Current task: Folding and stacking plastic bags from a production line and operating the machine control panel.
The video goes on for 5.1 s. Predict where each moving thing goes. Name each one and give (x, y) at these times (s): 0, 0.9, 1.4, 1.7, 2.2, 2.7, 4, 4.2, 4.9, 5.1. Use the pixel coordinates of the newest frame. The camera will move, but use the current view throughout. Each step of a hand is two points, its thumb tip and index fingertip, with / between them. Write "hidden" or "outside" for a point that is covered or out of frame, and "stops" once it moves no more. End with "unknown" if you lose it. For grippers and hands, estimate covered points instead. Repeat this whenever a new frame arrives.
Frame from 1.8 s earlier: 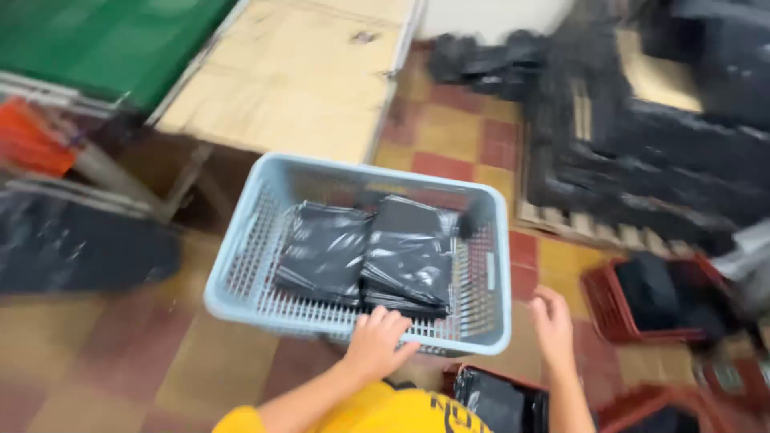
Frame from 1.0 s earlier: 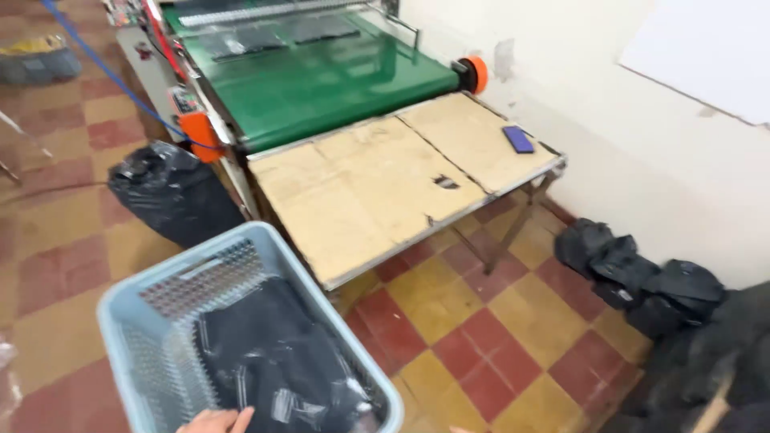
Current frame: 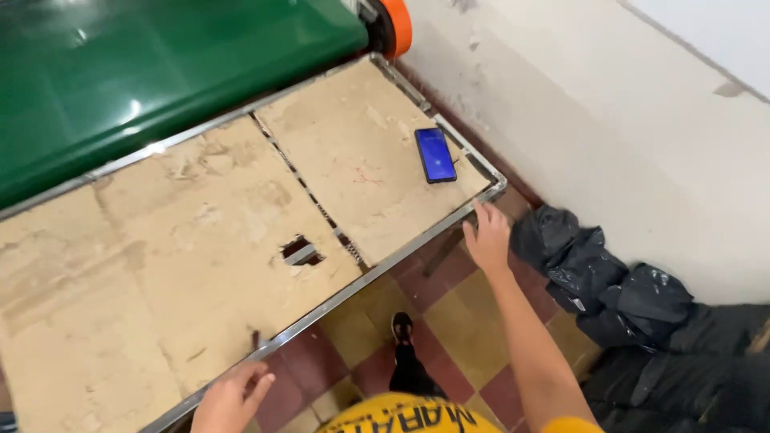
left hand: (271, 376)/(267, 368) (323, 313)/(320, 319) (259, 363)/(258, 364) (208, 386)/(209, 385) (192, 327)/(193, 324) (194, 280)/(191, 282) (185, 273)/(191, 284) (178, 256)/(184, 265) (153, 198)/(158, 201) (146, 194)/(151, 198)
right hand: (467, 219)/(475, 199) (489, 177)/(491, 176) (386, 242)/(386, 234) (382, 243)/(386, 233) (362, 256)/(367, 241) (355, 219)/(364, 210) (344, 209)/(349, 199) (328, 191)/(331, 187) (317, 137)/(310, 140) (315, 135)/(306, 140)

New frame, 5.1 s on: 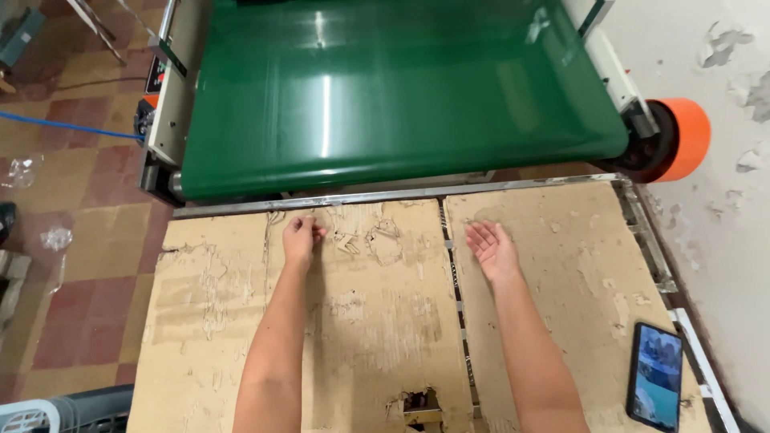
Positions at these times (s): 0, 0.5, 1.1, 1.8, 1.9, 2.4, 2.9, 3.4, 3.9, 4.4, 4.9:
bunch of black plastic bags: outside outside (468, 158) (514, 309) (514, 309) (511, 283) (501, 260) (498, 265) (495, 264) (486, 256) (545, 373)
bunch of black plastic bags: outside outside (285, 173) (305, 354) (307, 347) (305, 291) (281, 267) stops
left hand: (313, 216)/(315, 220) (304, 192)/(321, 198) (282, 242)/(288, 255) outside outside outside (424, 367)/(447, 337) (419, 337)/(421, 326) (425, 334)/(424, 321) (420, 323)/(420, 317) outside
right hand: (497, 221)/(485, 222) (492, 186)/(474, 188) (525, 241)/(518, 257) (428, 415)/(431, 405) (424, 419)/(426, 405) (429, 377)/(462, 341) (479, 370)/(492, 313) (536, 372)/(537, 337) (539, 386)/(538, 336) (529, 336)/(530, 310) outside

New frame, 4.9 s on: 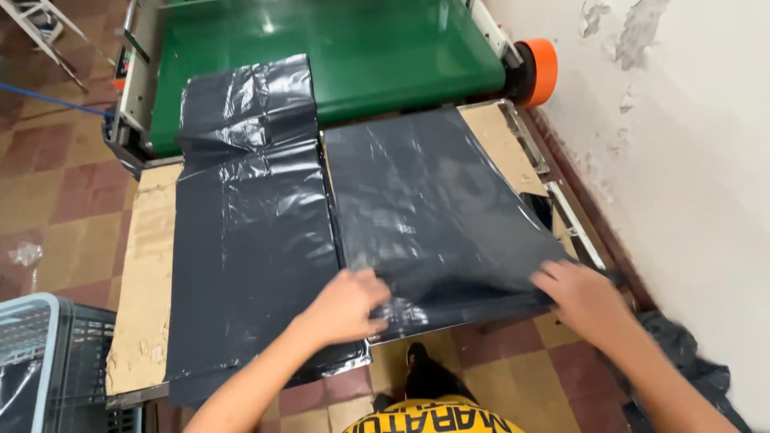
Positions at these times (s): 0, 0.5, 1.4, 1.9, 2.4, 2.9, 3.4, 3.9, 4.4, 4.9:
bunch of black plastic bags: (439, 223) (427, 205) (415, 197) (416, 226) (427, 224) (477, 250) (469, 241) stops
bunch of black plastic bags: (253, 216) (253, 216) (253, 216) (253, 216) (253, 216) (253, 216) (269, 234) (278, 213) (271, 220) (266, 268)
left hand: (382, 324)/(378, 303) (351, 226)/(341, 231) (373, 161)/(386, 166) (334, 189)/(332, 197) (404, 284)/(393, 282) (438, 222)/(419, 225) (253, 282)/(227, 263) (228, 359)/(194, 329) (212, 392)/(192, 342) outside/(81, 417)
right hand: (553, 303)/(537, 285) (542, 207)/(528, 192) (437, 125)/(434, 116) (474, 255)/(468, 248) (402, 287)/(404, 258) (503, 298)/(493, 301) (323, 262)/(352, 252) (309, 267)/(342, 258) (294, 310)/(326, 284) (336, 349)/(326, 348)

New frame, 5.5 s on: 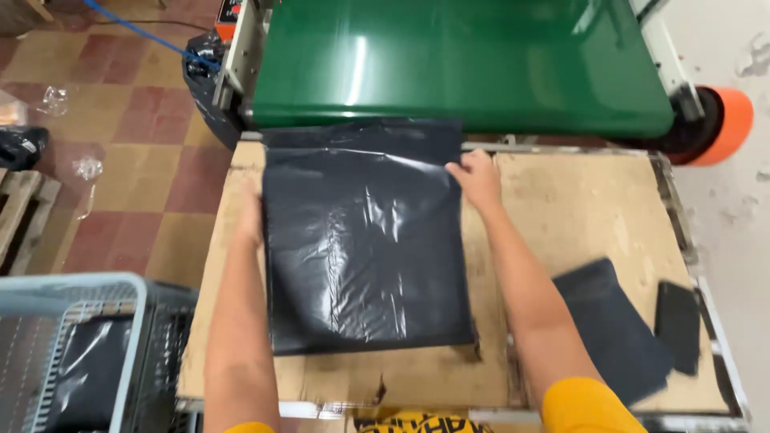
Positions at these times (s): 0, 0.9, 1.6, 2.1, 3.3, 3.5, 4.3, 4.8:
bunch of black plastic bags: (611, 331) (611, 331) (611, 331) (611, 331) (611, 331) (611, 331) (611, 331) (619, 316)
bunch of black plastic bags: (365, 238) (370, 215) (371, 237) (369, 250) (375, 314) (375, 358) (467, 345) (646, 315)
left hand: (253, 180)/(282, 191) (289, 168)/(333, 188) (293, 221)/(292, 210) (282, 225)/(272, 227) (333, 397)/(319, 396) (341, 336)/(351, 365) (423, 342)/(419, 331) (591, 262)/(580, 248)
right hand: (447, 167)/(463, 173) (431, 185)/(441, 170) (441, 169)/(455, 167) (435, 236)/(433, 231) (350, 396)/(342, 364) (391, 409)/(393, 403) (475, 365)/(490, 337) (633, 350)/(654, 340)

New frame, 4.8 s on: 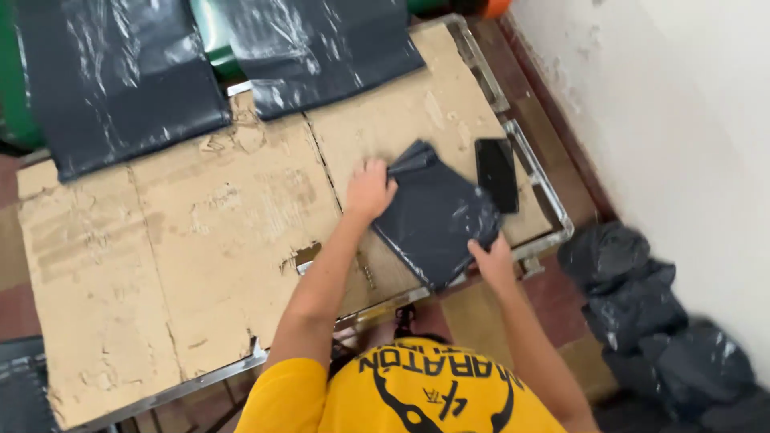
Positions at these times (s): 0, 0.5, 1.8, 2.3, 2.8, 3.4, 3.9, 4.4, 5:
bunch of black plastic bags: (436, 221) (404, 259) (93, 367) stops
bunch of black plastic bags: (433, 214) (382, 263) (89, 364) stops
bunch of black plastic bags: (322, 48) (322, 48) (328, 131) (330, 128) (360, 233) (353, 191) (350, 186) (361, 196) (376, 230)
left hand: (393, 182)/(382, 172) (373, 242)/(370, 224) (278, 261)/(291, 239) (271, 302)/(280, 280) (202, 309)/(223, 299) (260, 152)/(232, 141) (379, 251)/(380, 251) (285, 136)/(282, 132) (256, 187)/(302, 185)
right hand: (462, 245)/(483, 228) (442, 241)/(446, 199) (414, 180)/(427, 162) (412, 226)/(418, 207) (525, 238)/(505, 235) (413, 136)/(428, 140) (408, 121)/(417, 100) (404, 109)/(402, 84) (461, 204)/(440, 193)

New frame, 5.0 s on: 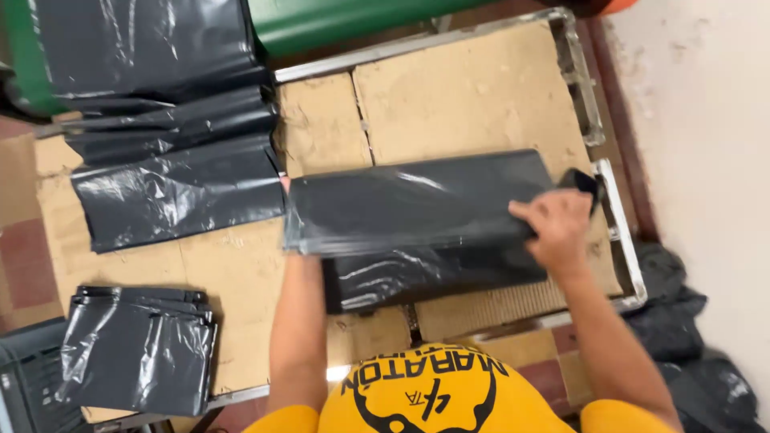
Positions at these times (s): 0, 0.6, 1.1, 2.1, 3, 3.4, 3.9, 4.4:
bunch of black plastic bags: (427, 229) (432, 246) (489, 258) (141, 349) (117, 337) stops
bunch of black plastic bags: (162, 114) (162, 114) (162, 114) (162, 114) (133, 105) (191, 173) outside (306, 225)
left hand: (302, 168)/(351, 167) (370, 312)/(366, 305) (429, 212)/(424, 238) (76, 347)/(67, 349) (195, 225)/(237, 215) (165, 282)/(208, 253) outside (203, 237)/(198, 222)
right hand: (531, 217)/(511, 203) (417, 322)/(403, 283) (505, 313)/(504, 302) (200, 308)/(213, 289) (245, 139)/(261, 124) (365, 173)/(368, 159) (563, 356)/(560, 344) (381, 82)/(396, 69)

